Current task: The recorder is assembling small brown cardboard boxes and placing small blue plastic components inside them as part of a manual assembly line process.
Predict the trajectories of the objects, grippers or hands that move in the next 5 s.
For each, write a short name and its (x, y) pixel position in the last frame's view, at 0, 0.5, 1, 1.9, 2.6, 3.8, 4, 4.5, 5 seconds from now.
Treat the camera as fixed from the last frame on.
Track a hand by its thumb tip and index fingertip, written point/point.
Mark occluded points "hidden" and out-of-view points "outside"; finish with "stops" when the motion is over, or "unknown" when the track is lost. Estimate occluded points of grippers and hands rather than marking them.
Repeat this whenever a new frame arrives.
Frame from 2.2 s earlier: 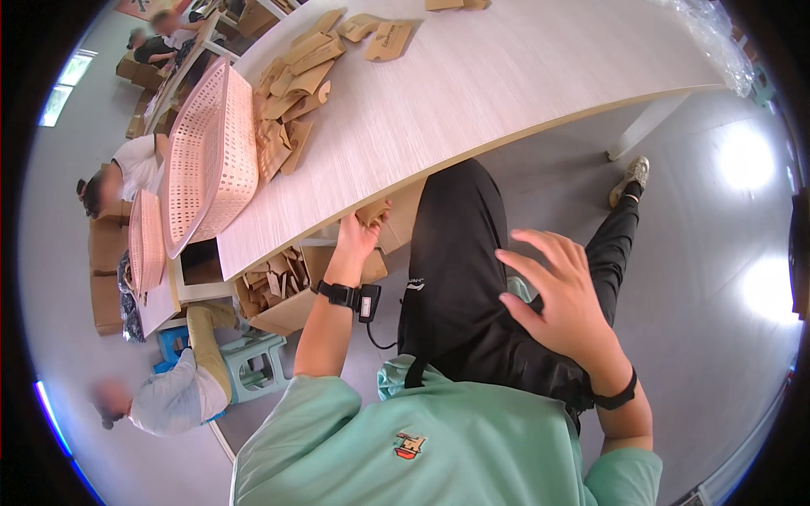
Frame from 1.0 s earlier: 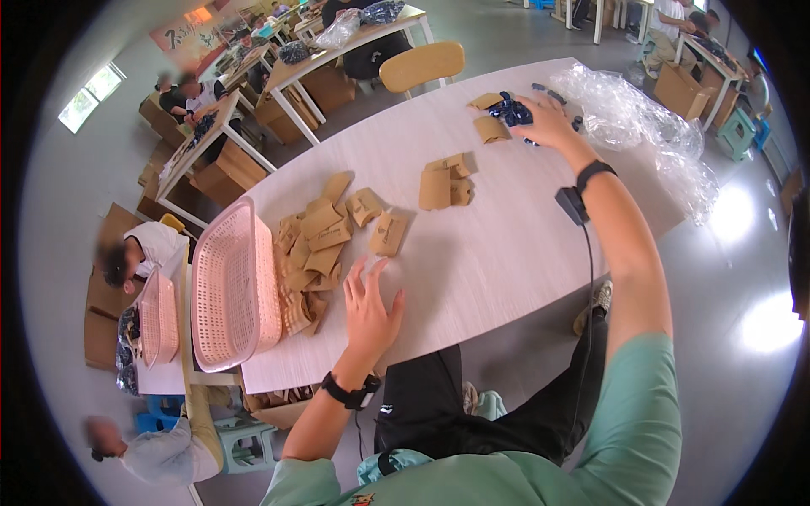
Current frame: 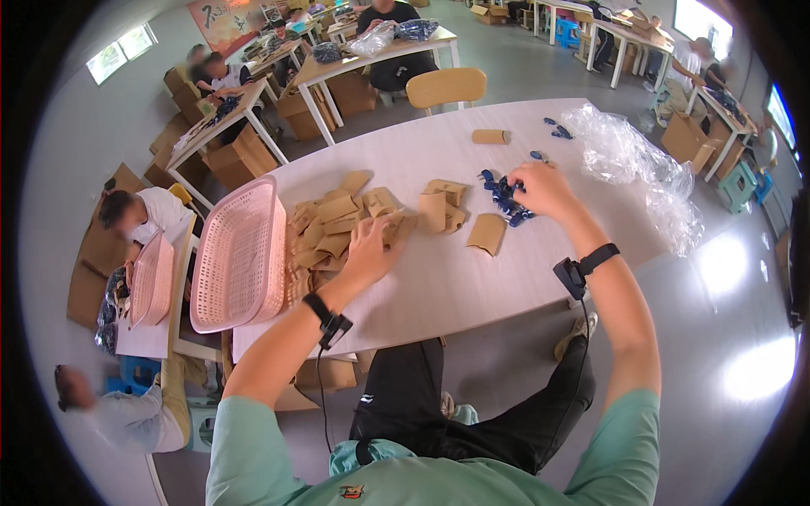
small brown cardboard pillow box: (400, 229) (391, 231) (318, 312) (298, 424) (373, 406) (481, 407) (519, 413) (508, 414) (502, 431)
blue plastic component with cord: hidden (500, 166) (536, 131) (355, 415) (409, 418) (511, 387) (543, 387) (535, 400) (539, 424)
left hand: (397, 245)/(389, 217) (388, 239)/(373, 225) (320, 312)/(325, 298) (340, 420)/(338, 399) (405, 420)/(410, 412) (490, 395)/(498, 379) (520, 388)/(526, 376) (524, 405)/(527, 389) (520, 428)/(530, 409)
right hand: (521, 190)/(514, 184) (503, 167)/(505, 158) (542, 110)/(530, 108) (371, 422)/(360, 404) (423, 391)/(414, 381) (528, 388)/(535, 374) (565, 390)/(558, 378) (534, 411)/(546, 409) (522, 430)/(519, 403)

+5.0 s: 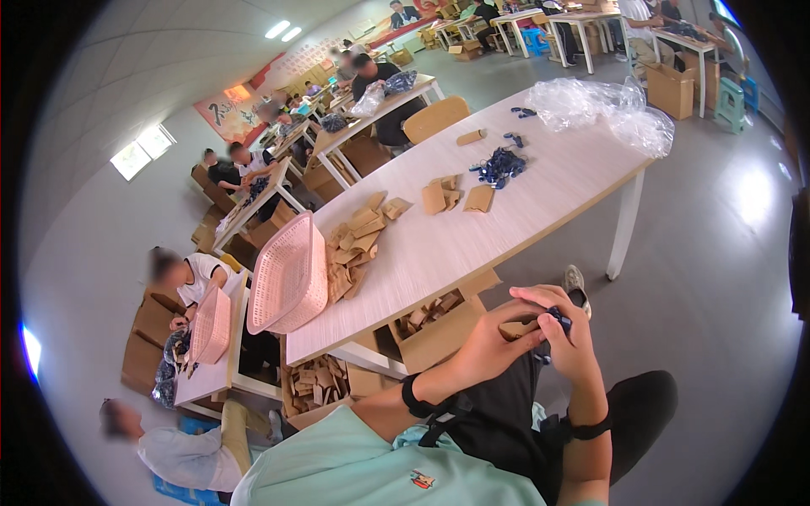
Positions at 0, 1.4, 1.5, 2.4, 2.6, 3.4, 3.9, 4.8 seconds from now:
small brown cardboard pillow box: (516, 330) (511, 313) (507, 319) (515, 313) (518, 310) (515, 307) (503, 318) (515, 317)
blue plastic component with cord: (557, 320) (543, 307) (541, 313) (549, 310) (552, 306) (548, 301) (538, 314) (543, 315)
left hand: (542, 336)/(546, 313) (537, 325)/(538, 303) (534, 330)/(536, 308) (541, 325)/(543, 306) (545, 321)/(546, 302) (542, 317)/(541, 299) (529, 329)/(528, 305) (540, 326)/(540, 306)
right hand: (536, 322)/(522, 295) (539, 305)/(522, 287) (531, 310)/(519, 293) (542, 306)/(532, 292) (547, 299)/(535, 289) (544, 293)/(534, 286) (530, 310)/(519, 297) unknown

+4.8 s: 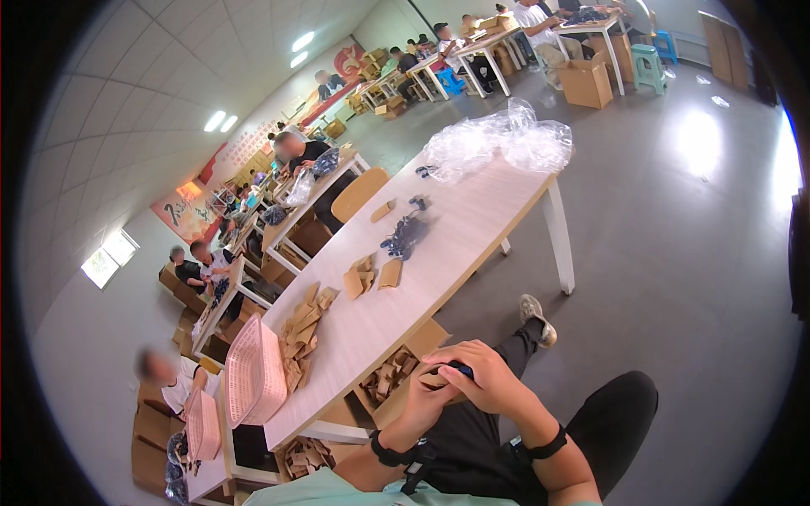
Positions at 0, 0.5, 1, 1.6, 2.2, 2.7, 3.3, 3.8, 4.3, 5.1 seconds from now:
small brown cardboard pillow box: (433, 378) (436, 377) (433, 380) (429, 385) (431, 375) (483, 377) (486, 395) (485, 401) (482, 406) (476, 404)
blue plastic component with cord: (461, 369) (464, 367) (462, 371) (458, 377) (463, 363) (511, 347) (509, 347) (501, 353) stops
left hand: (460, 380)/(456, 362) (463, 380)/(459, 360) (460, 382)/(458, 363) (459, 385)/(454, 366) (457, 375)/(457, 357) (495, 376)/(501, 362) (508, 399)/(515, 382) (499, 391)/(504, 384) (493, 397)/(501, 392) (483, 390)/(492, 388)

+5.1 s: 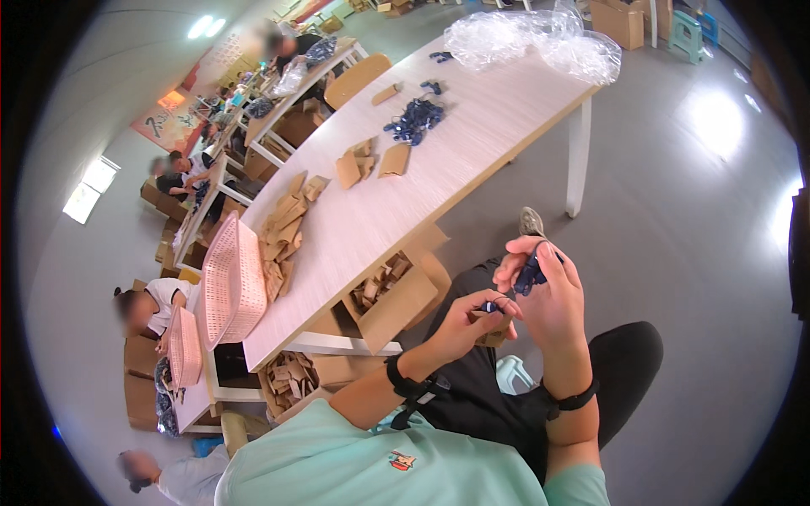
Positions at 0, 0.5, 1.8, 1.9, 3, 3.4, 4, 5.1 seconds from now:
small brown cardboard pillow box: (491, 329) (489, 326) (478, 320) (478, 320) (466, 319) (469, 313) (471, 310) (476, 306)
blue plastic component with cord: (526, 276) (525, 275) (503, 294) (503, 294) (490, 297) (490, 293) (497, 286) (498, 291)
left hand: (501, 313)/(511, 312) (495, 309)/(516, 303) (502, 326)/(515, 317) (503, 327)/(516, 317) (493, 332)/(501, 287) (490, 322)/(493, 268) (499, 311)/(508, 302) (503, 313)/(510, 304)
right hand: (547, 245)/(510, 247) (544, 245)/(509, 248) (499, 269)/(470, 263) (499, 269)/(470, 262) (476, 298)/(457, 268) (470, 298)/(451, 267) (482, 289)/(453, 273) (487, 298)/(453, 284)

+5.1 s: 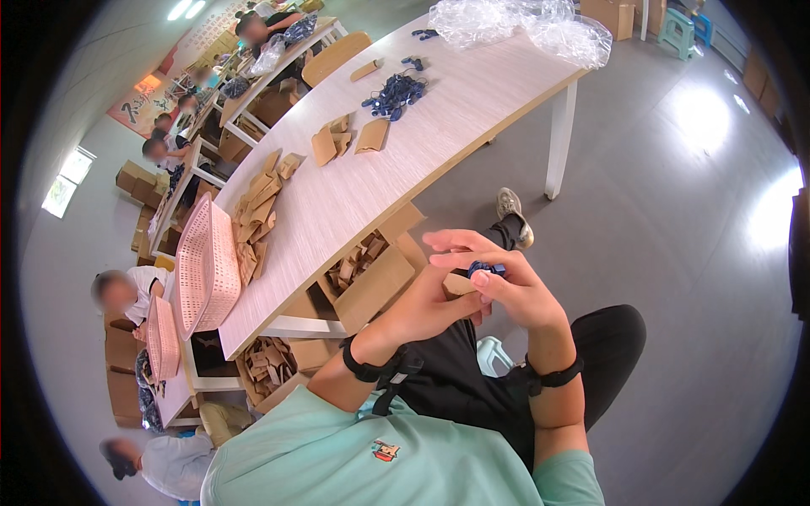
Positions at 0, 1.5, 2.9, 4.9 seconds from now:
small brown cardboard pillow box: (459, 286) hidden (346, 212) (338, 228)
blue plastic component with cord: (483, 269) hidden (349, 207) hidden
left hand: (487, 293)/(494, 283) (380, 231)/(383, 215) (362, 214)/(354, 191) (354, 232)/(349, 199)
right hand: (473, 277)/(436, 262) (359, 235)/(350, 225) (330, 215)/(328, 192) (346, 223)/(342, 212)

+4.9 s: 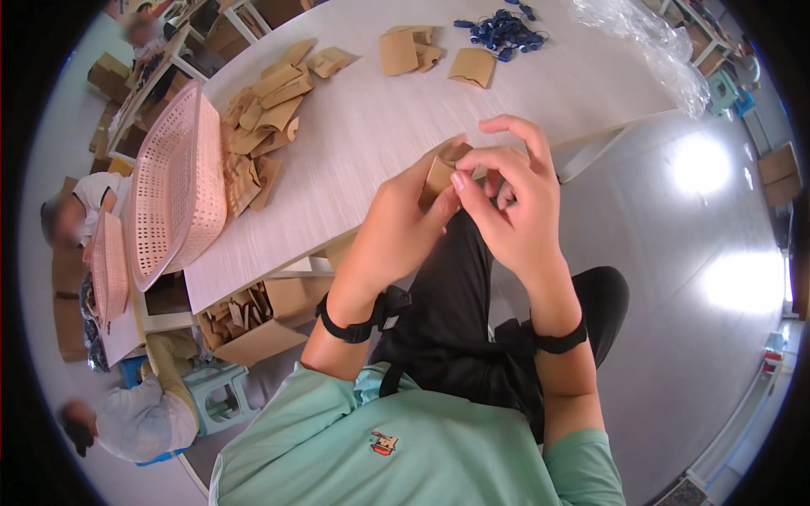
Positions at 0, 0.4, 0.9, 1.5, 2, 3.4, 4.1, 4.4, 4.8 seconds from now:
small brown cardboard pillow box: (442, 177) (484, 209) (493, 218) (464, 250) (473, 246) (555, 241) (558, 268) (551, 273) (540, 258)
left hand: (459, 189)/(457, 140) (485, 230)/(489, 194) (492, 246)/(498, 204) (465, 273)/(469, 254) (485, 268)/(487, 258) (569, 220)/(565, 209) (565, 260)/(574, 226) (547, 267)/(583, 240) (558, 263)/(559, 233)
right hand: (465, 177)/(472, 162) (497, 222)/(508, 211) (501, 227)/(513, 219) (513, 261)/(521, 262) (516, 253)/(525, 244) (598, 228)/(586, 212) (590, 248)/(595, 244) (584, 251)/(590, 249) (566, 255)/(583, 252)

